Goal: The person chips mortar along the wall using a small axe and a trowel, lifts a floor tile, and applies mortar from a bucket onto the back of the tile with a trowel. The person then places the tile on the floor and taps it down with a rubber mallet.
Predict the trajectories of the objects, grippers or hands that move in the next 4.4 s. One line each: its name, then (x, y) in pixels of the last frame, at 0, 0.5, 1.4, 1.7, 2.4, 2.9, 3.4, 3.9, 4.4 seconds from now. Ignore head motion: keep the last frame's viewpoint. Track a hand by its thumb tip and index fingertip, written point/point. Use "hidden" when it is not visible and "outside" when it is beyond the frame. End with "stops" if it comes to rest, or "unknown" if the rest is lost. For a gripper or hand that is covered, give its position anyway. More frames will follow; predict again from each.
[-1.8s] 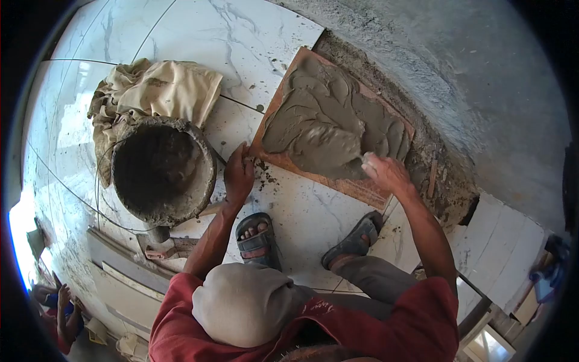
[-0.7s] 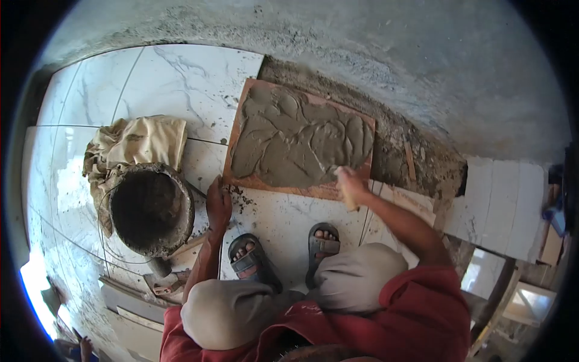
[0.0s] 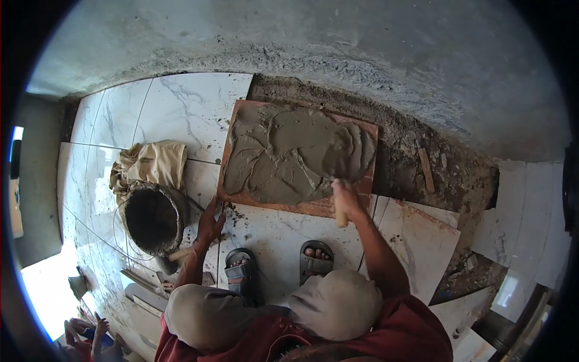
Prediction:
steel trowel with wooden handle: (337, 170) (359, 177) (357, 199) (347, 180) (321, 178) (359, 186) (367, 200) (358, 196) (376, 210)
right hand: (337, 181)/(333, 188) (366, 188)/(362, 194) (369, 200)/(366, 205) (355, 185)/(351, 194) (334, 179)/(334, 185) (371, 191)/(372, 198) (378, 207)/(378, 202) (369, 207)/(372, 204) (384, 223)/(388, 221)

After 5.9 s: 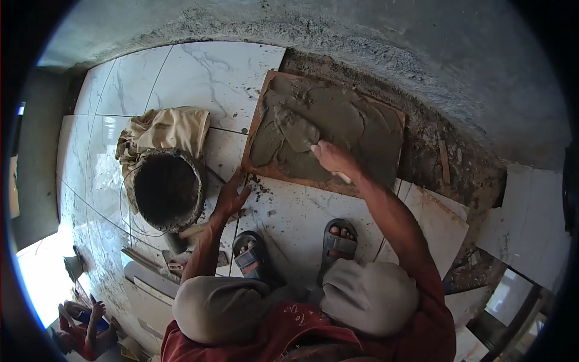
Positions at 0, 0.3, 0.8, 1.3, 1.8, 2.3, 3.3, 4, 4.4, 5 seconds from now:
steel trowel with wooden handle: (308, 141) (362, 140) (299, 119) (326, 164) (348, 162) (410, 143) (367, 150) (210, 162) (189, 184) (189, 184)
left hand: (250, 188)/(239, 166) (249, 189)/(238, 167) (249, 189)/(238, 168) (248, 189)/(239, 168) (249, 189)/(239, 167) (249, 189)/(240, 168) (248, 188)/(239, 167) (250, 190)/(245, 171) (249, 184)/(244, 168) (239, 162)/(238, 156)
right hand: (313, 149)/(316, 153) (359, 149)/(362, 157) (301, 120)/(304, 132) (336, 167)/(343, 176) (356, 174)/(358, 180) (402, 174)/(413, 166) (364, 169)/(373, 165) (235, 199)/(233, 174) (337, 171)/(338, 162) (386, 195)/(390, 190)

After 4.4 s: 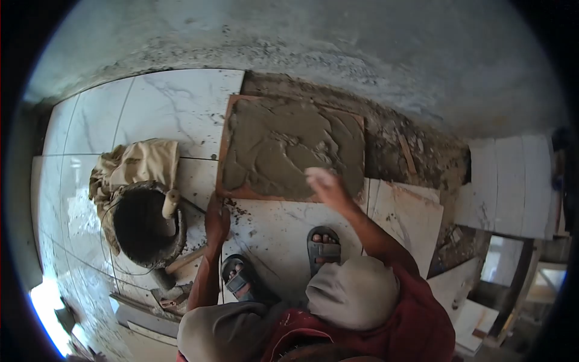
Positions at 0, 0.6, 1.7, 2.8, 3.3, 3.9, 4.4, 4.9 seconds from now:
white marble-pattern tile with terracotta back: (293, 148) (293, 151) (309, 122) (314, 88) (306, 116) (300, 122) (294, 130) (295, 130)
left hand: (227, 208)/(220, 192) (213, 188)/(211, 182) (199, 107)/(203, 111) (241, 75)/(234, 83) (251, 94)/(242, 100) (247, 100)/(238, 104) (247, 102)/(236, 104) (244, 105)/(236, 108)
right hand: (310, 180)/(309, 172) (358, 195)/(361, 190) (408, 152)/(407, 141) (418, 107)/(411, 105) (391, 118)/(383, 121) (378, 115)/(375, 122) (372, 121)/(372, 128) (370, 122)/(370, 127)

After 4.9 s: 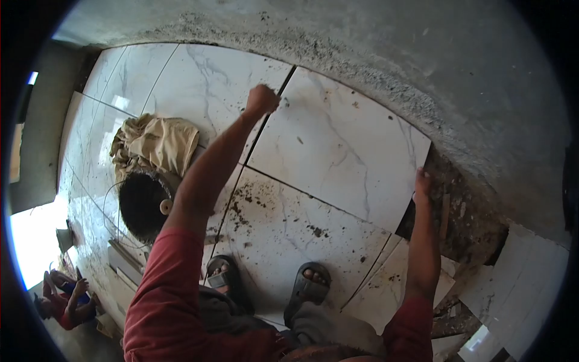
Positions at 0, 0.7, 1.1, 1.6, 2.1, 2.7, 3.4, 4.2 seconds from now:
rubber mallet with wooden handle: (209, 240) (209, 240) (209, 240) (209, 240) (176, 250) (292, 305) (392, 290) (402, 231)
left hand: (281, 107)/(272, 108) (264, 165)/(279, 121) (265, 168)/(279, 122) (264, 178)/(273, 150) (189, 249)/(192, 238) (277, 245)/(283, 219) (328, 215)/(340, 193) (316, 220)/(334, 200)
right hand: (420, 167)/(418, 170) (406, 171)/(414, 172) (389, 203)/(410, 190) (390, 200)/(407, 189) (393, 199)/(405, 188) (280, 286)/(279, 261) (368, 241)/(378, 238) (393, 223)/(402, 217)

